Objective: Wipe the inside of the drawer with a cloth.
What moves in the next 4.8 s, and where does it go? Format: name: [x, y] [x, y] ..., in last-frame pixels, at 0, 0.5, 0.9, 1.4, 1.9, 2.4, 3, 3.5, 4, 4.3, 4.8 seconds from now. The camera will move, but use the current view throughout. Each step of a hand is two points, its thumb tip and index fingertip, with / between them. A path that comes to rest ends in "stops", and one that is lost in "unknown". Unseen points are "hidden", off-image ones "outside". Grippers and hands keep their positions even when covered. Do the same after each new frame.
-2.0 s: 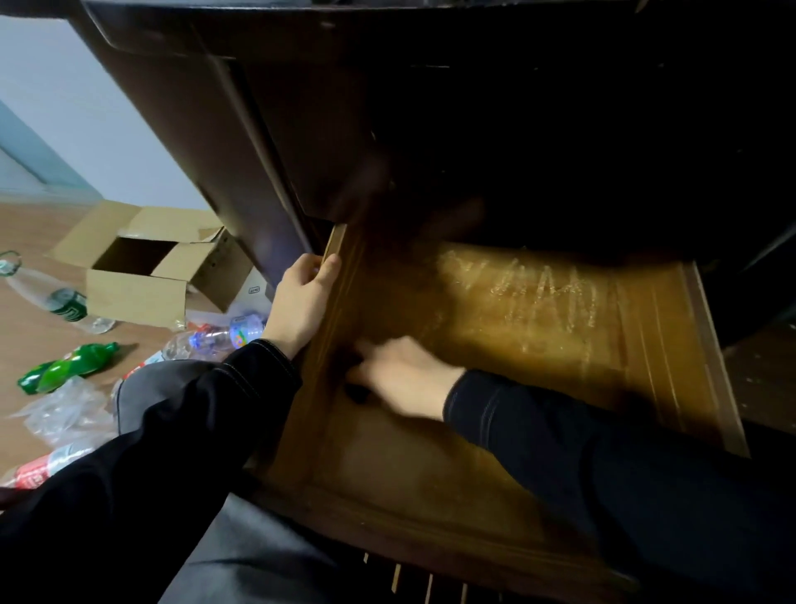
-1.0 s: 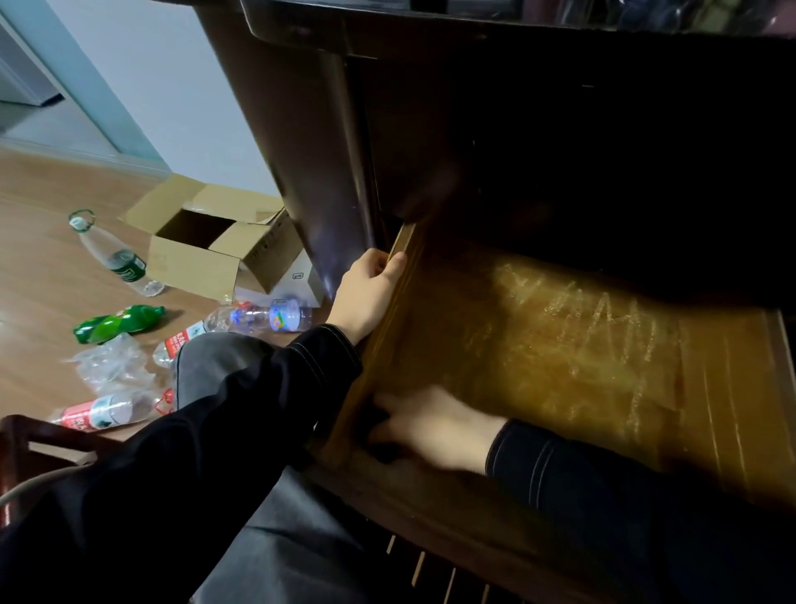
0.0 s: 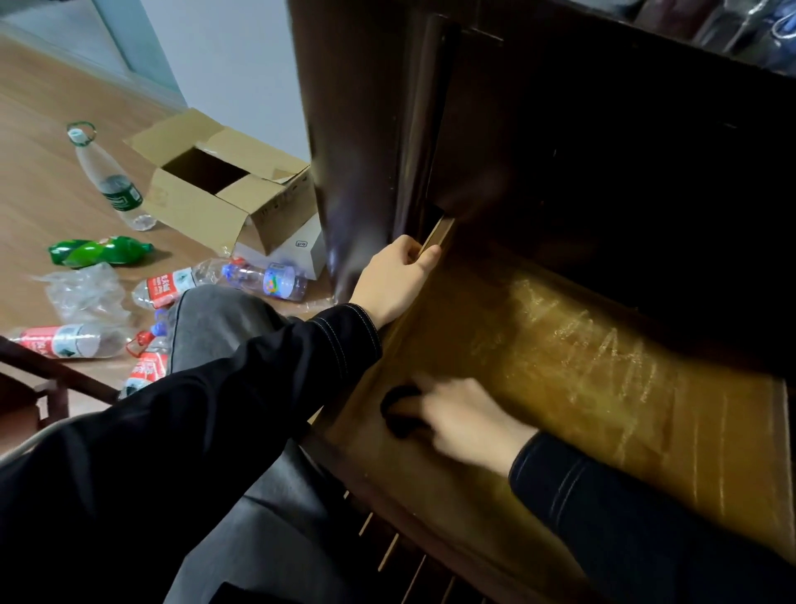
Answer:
dark purple cloth: [403, 411] [386, 431] [448, 304] [414, 355] [466, 318] [485, 272] [484, 272] [481, 309] [456, 345] [489, 288] [449, 381]
right hand: [432, 413]/[384, 403] [402, 432]/[381, 426] [457, 310]/[445, 286] [431, 357]/[409, 341] [475, 339]/[461, 304] [498, 281]/[493, 258] [500, 279]/[496, 254] [495, 320]/[481, 289] [471, 360]/[451, 323] [502, 294]/[493, 267] [478, 389]/[433, 367]

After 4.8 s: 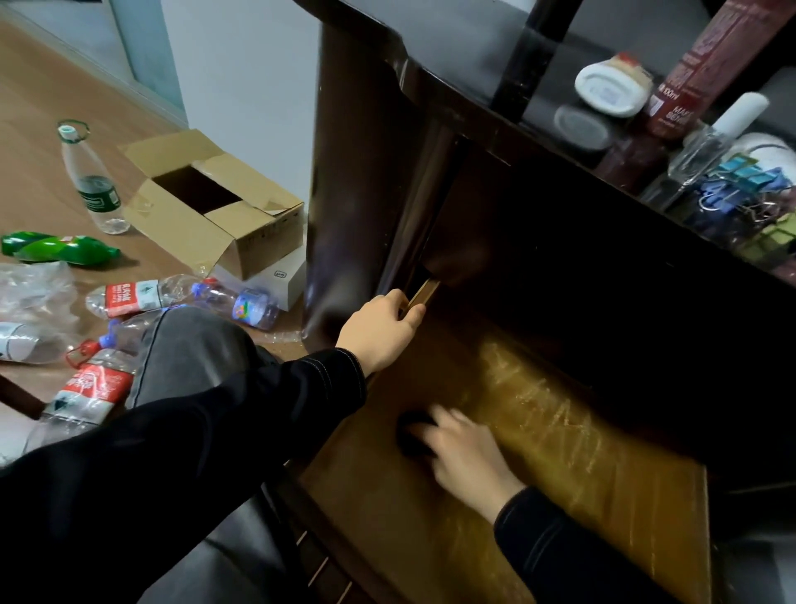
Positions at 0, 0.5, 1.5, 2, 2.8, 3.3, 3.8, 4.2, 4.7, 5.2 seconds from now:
dark purple cloth: [415, 433] [415, 418] [423, 408] [416, 429] [407, 444] [415, 399] [416, 388] [395, 462] [390, 486] [467, 354]
left hand: [421, 302]/[406, 314] [422, 302]/[406, 312] [422, 302]/[406, 311] [420, 302]/[404, 315] [418, 301]/[405, 313] [418, 301]/[402, 314] [419, 301]/[402, 314] [419, 301]/[404, 316] [417, 314]/[425, 283] [409, 319]/[421, 278]
right hand: [442, 444]/[402, 417] [434, 434]/[408, 397] [428, 420]/[413, 388] [426, 434]/[422, 407] [424, 446]/[406, 438] [422, 409]/[415, 389] [428, 396]/[416, 374] [418, 465]/[386, 451] [416, 506]/[391, 488] [487, 354]/[475, 337]

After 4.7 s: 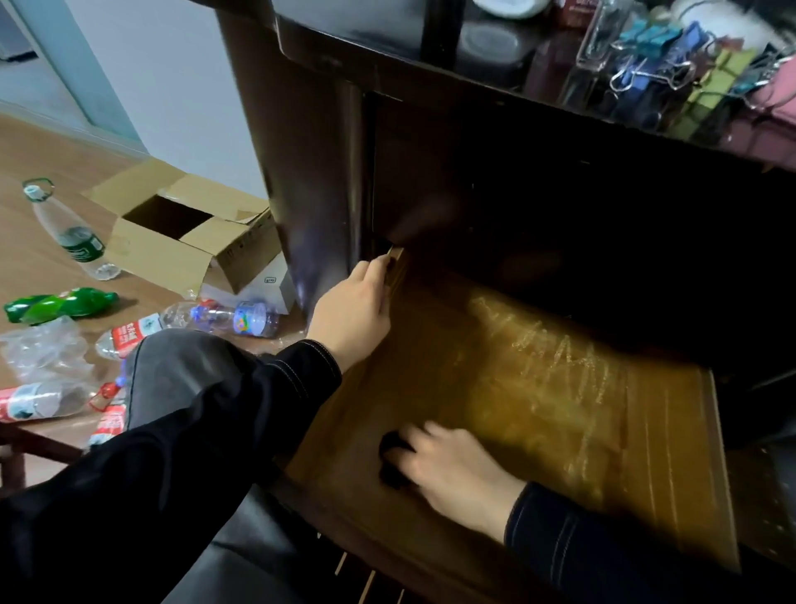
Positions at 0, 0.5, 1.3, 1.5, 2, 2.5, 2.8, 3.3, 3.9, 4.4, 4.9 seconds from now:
dark purple cloth: [396, 458] [453, 314] [458, 336] [454, 349] [455, 363] [473, 304] [450, 359] [438, 390] [457, 348] [459, 341] [445, 379]
right hand: [424, 472]/[397, 460] [472, 310]/[458, 296] [466, 344]/[458, 312] [468, 355]/[453, 327] [468, 375]/[457, 353] [478, 315]/[475, 297] [464, 368]/[451, 347] [452, 404]/[436, 381] [471, 356]/[459, 335] [469, 348]/[459, 326] [446, 387]/[437, 363]

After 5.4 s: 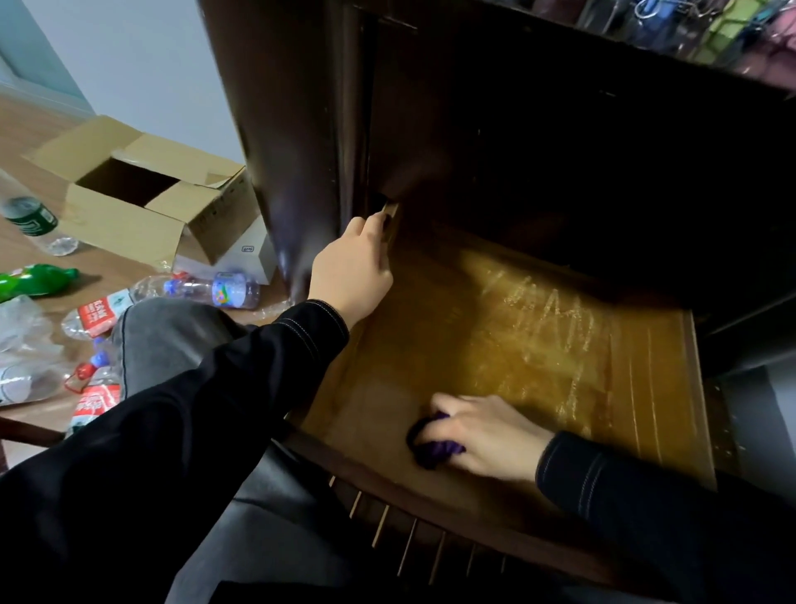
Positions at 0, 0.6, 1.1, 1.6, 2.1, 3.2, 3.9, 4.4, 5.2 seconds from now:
dark purple cloth: [433, 442] [427, 424] [434, 457] [441, 474] [452, 466] [341, 427] [399, 459] [451, 346] [473, 278]
right hand: [442, 451]/[412, 437] [434, 431]/[410, 421] [450, 449]/[415, 450] [469, 470]/[426, 477] [470, 465]/[435, 465] [353, 433]/[322, 417] [423, 449]/[385, 454] [447, 355]/[438, 335] [472, 284]/[475, 270]

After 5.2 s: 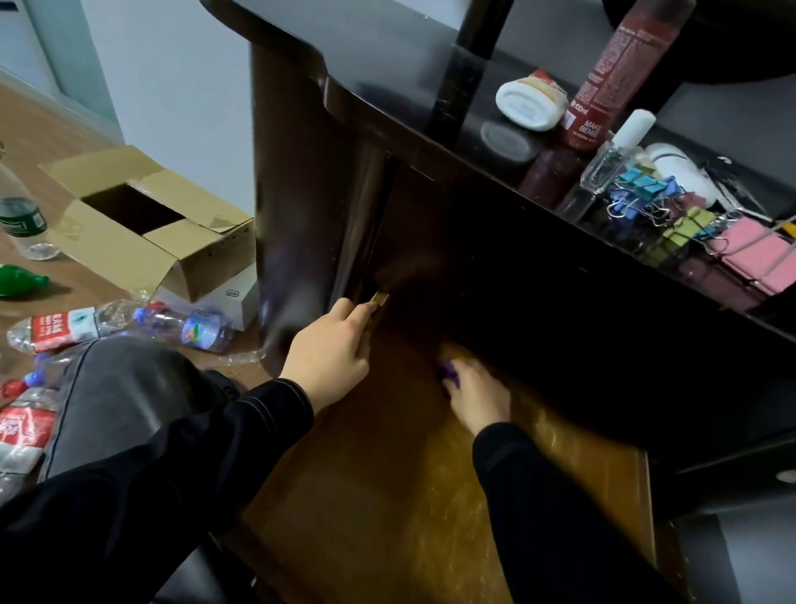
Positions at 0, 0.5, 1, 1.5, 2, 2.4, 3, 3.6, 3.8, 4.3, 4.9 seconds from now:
dark purple cloth: [448, 372] [422, 423] [434, 391] [463, 360] [457, 396] [445, 440] [455, 404] [448, 416] [431, 480] [453, 430] [447, 451]
right hand: [447, 379]/[451, 365] [423, 434]/[422, 406] [437, 403]/[438, 379] [465, 370]/[470, 369] [458, 402]/[459, 386] [444, 455]/[439, 428] [448, 410]/[454, 395] [440, 423]/[446, 405] [427, 496]/[425, 470] [445, 437]/[447, 415] [439, 465]/[435, 440]

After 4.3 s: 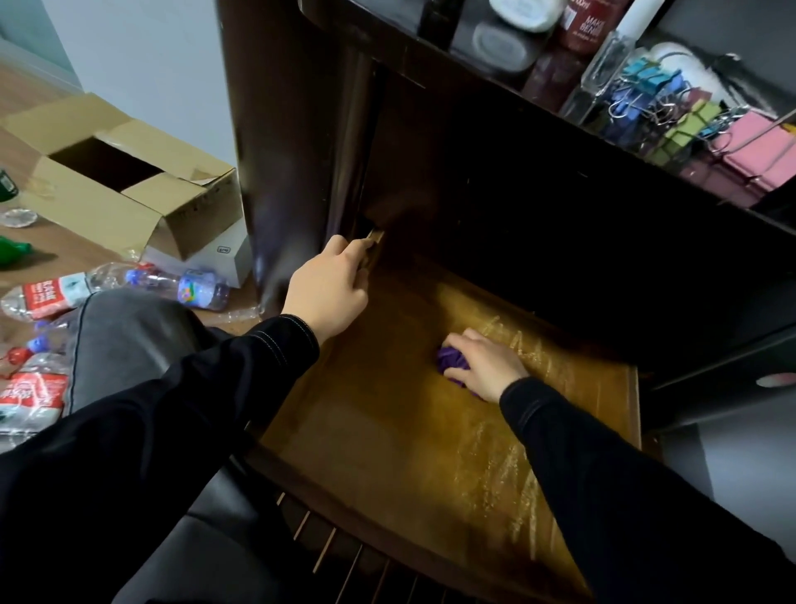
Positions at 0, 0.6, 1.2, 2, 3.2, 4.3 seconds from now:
dark purple cloth: [453, 362] [448, 381] [428, 419] [453, 379] [474, 330] [474, 340]
right hand: [446, 369]/[447, 349] [441, 393]/[436, 372] [432, 435]/[414, 408] [452, 390]/[442, 361] [476, 339]/[475, 322] [468, 345]/[472, 326]

